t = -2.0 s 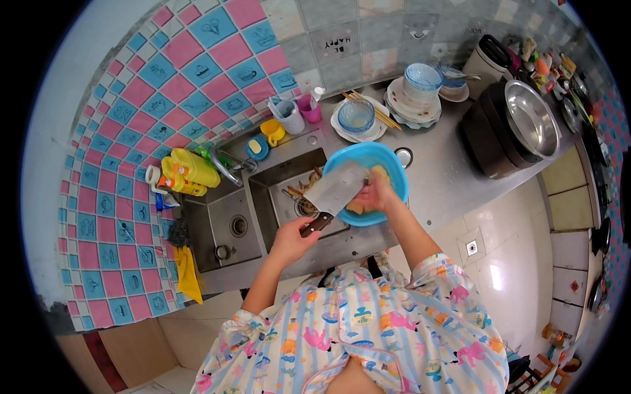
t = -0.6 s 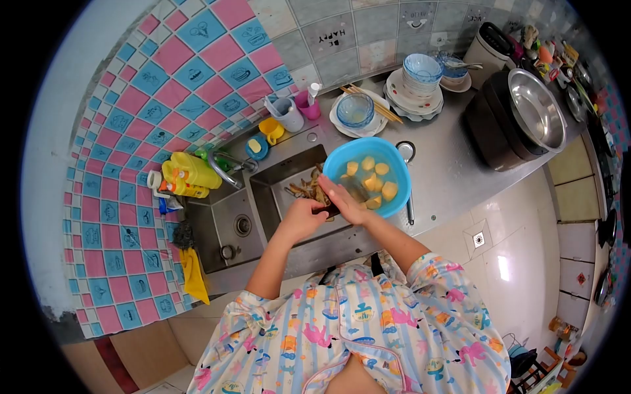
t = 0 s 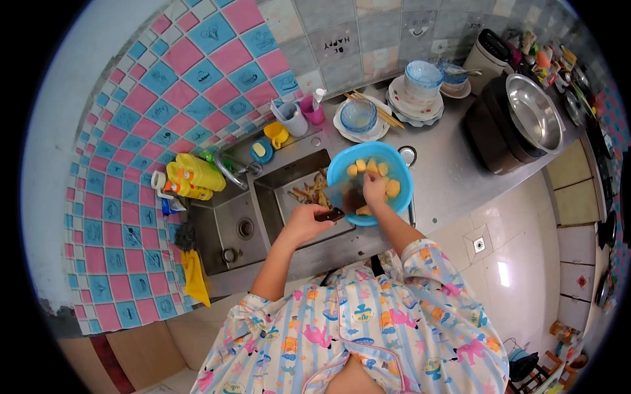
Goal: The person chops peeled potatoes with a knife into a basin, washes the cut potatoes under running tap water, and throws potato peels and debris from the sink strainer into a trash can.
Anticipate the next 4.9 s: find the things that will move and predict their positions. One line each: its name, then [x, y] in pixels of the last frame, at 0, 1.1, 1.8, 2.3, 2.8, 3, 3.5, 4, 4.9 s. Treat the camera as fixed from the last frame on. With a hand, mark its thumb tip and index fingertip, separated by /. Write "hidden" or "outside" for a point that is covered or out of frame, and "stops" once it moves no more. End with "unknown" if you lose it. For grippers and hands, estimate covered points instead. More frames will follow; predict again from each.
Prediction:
cleaver with dark wooden handle: [345, 199] [307, 203] [339, 206] [509, 224] [562, 173] [559, 147] [551, 117] [548, 110] [548, 110]
blue plastic basin: [370, 183] [372, 185] [444, 234] [530, 260] [573, 248] [582, 226] [590, 183] [585, 163] [554, 139]
peeled potato chunks: [375, 181] [373, 185] [436, 237] [524, 258] [566, 250] [576, 227] [583, 184] [574, 165] [539, 139]
left hand: [330, 221]/[327, 212] [268, 242]/[276, 235] [303, 248]/[307, 238] [505, 250]/[504, 241] [572, 199]/[569, 191] [570, 166]/[567, 159] [561, 127]/[556, 123] [558, 144]/[553, 142] [546, 181]/[541, 174]
right hand: [368, 173]/[364, 174] [393, 209]/[393, 203] [456, 271]/[455, 267] [525, 289]/[524, 285] [565, 275]/[564, 273] [577, 252]/[576, 251] [589, 208]/[587, 207] [587, 182]/[585, 182] [563, 156]/[559, 155]

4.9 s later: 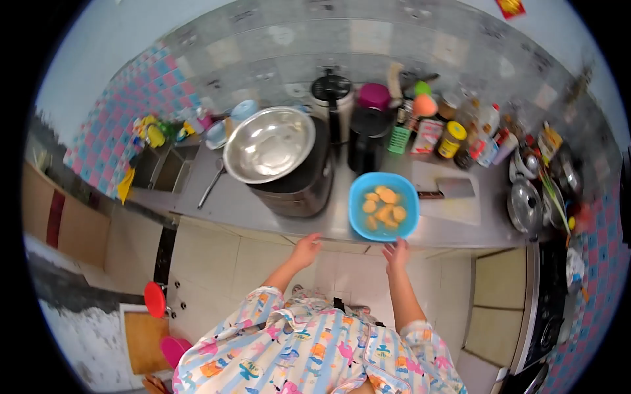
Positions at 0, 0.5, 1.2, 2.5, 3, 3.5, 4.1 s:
left hand: [320, 245]/[319, 235] [213, 239]/[212, 231] [150, 235]/[149, 233] [180, 180]/[184, 179] [181, 181]/[184, 180] [185, 190]/[189, 190] [187, 184]/[191, 182]
right hand: [397, 238]/[399, 237] [245, 226]/[244, 225] [179, 182]/[180, 177] [183, 180]/[184, 172] stops

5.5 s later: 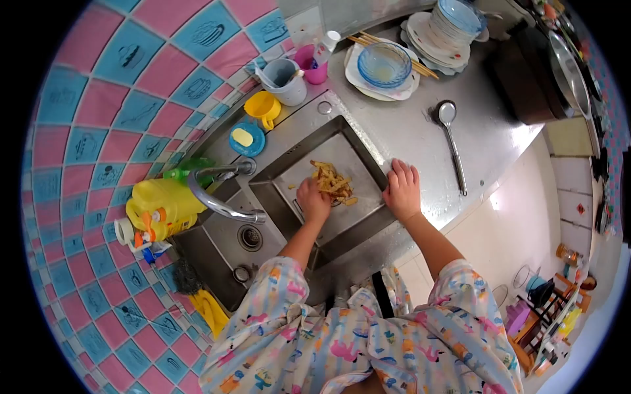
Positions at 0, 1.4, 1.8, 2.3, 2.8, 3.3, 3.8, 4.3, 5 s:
bunch of potato peels: [333, 183] [312, 185] [322, 188] [333, 191] [320, 189] [335, 192] [324, 188] stops
left hand: [324, 192]/[314, 176] [320, 206]/[302, 187] [319, 197]/[315, 179] [327, 195]/[326, 189] [316, 194]/[307, 178] [330, 195]/[329, 184] [323, 203]/[316, 192] [327, 201]/[326, 196] [310, 200]/[314, 203]
right hand: [390, 187]/[391, 171] [320, 190]/[312, 177] [326, 196]/[323, 191] [342, 205]/[345, 185] [329, 192]/[329, 190] [341, 198]/[339, 189] [327, 203]/[321, 192] [327, 199]/[324, 192] [321, 207]/[323, 190]

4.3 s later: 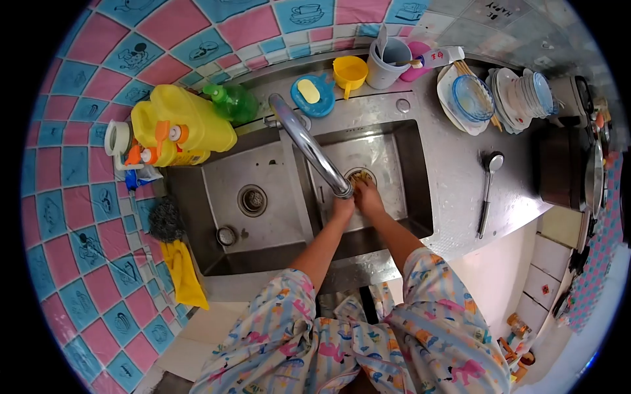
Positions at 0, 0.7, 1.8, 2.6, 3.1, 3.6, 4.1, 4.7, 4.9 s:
bunch of potato peels: [360, 180] [362, 181] [364, 182] [364, 172] [377, 159] [392, 215] [467, 302] [469, 359] [477, 361]
round metal sink strainer: [360, 182] [360, 182] [340, 192] [355, 186] [384, 197] hidden hidden hidden hidden
left hand: [352, 194]/[351, 188] [339, 187]/[341, 191] [342, 193]/[344, 194] [350, 184]/[358, 185] [371, 191]/[384, 195] [410, 265]/[439, 272] [485, 356]/[488, 357] [482, 387]/[479, 391] [493, 382]/[490, 387]
right hand: [356, 192]/[356, 184] [346, 197]/[353, 181] [349, 202]/[357, 189] [365, 193]/[365, 187] [404, 208]/[403, 199] [409, 301]/[413, 293] [467, 374]/[476, 372] outside [486, 391]/[489, 390]

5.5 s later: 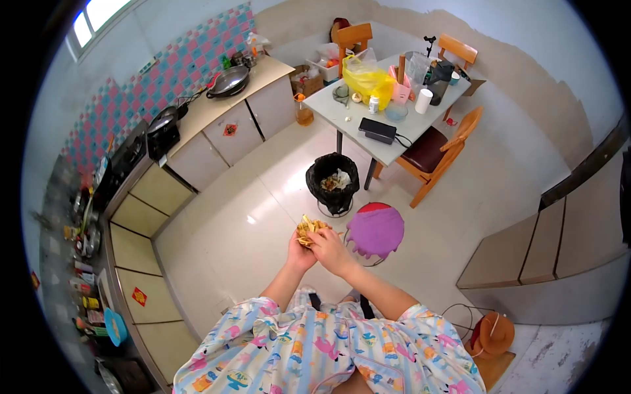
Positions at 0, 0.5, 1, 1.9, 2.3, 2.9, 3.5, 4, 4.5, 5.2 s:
bunch of potato peels: [312, 231] [329, 173] [337, 179] stops
round metal sink strainer: hidden [321, 158] [323, 162] [313, 152] [308, 143] [316, 185] [224, 255] [226, 213] [268, 120] [280, 87]
left hand: [301, 226]/[319, 222] [314, 148]/[321, 149] [326, 163]/[317, 162] [312, 149]/[311, 156] [304, 148]/[307, 143] [313, 199]/[307, 175] [217, 261]/[213, 243] [215, 216]/[214, 205] [262, 117]/[262, 110] [273, 83]/[280, 78]
right hand: [315, 248]/[314, 244] [328, 160]/[327, 159] [335, 164]/[335, 162] [330, 157]/[334, 152] [343, 170]/[340, 169] [332, 186]/[329, 180] [229, 255]/[222, 247] [235, 221]/[230, 210] [278, 133]/[273, 119] [285, 101]/[277, 86]

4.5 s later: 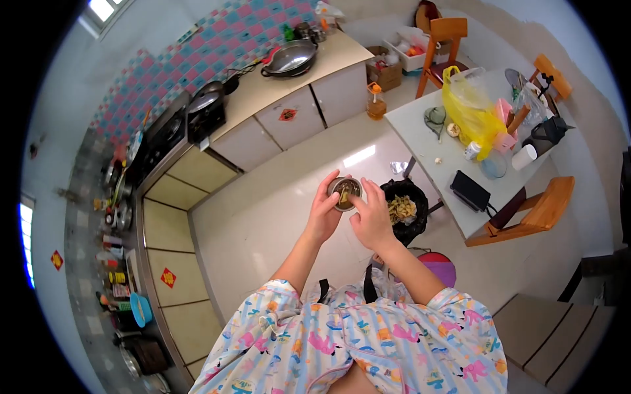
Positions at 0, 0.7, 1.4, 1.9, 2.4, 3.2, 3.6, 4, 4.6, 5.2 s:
round metal sink strainer: [345, 193] [370, 130] [402, 126] [417, 129] [402, 136] [265, 265] outside outside outside outside
left hand: [337, 194]/[338, 172] [359, 124]/[369, 111] [396, 122]/[404, 107] [412, 126]/[420, 111] [398, 134]/[400, 120] [256, 271]/[251, 252] outside outside outside outside
right hand: [357, 215]/[353, 192] [373, 155]/[364, 128] [398, 150]/[405, 132] [405, 145]/[411, 134] [413, 175]/[414, 170] [350, 217]/[361, 219] [275, 329]/[275, 325] [231, 383]/[238, 384] outside outside

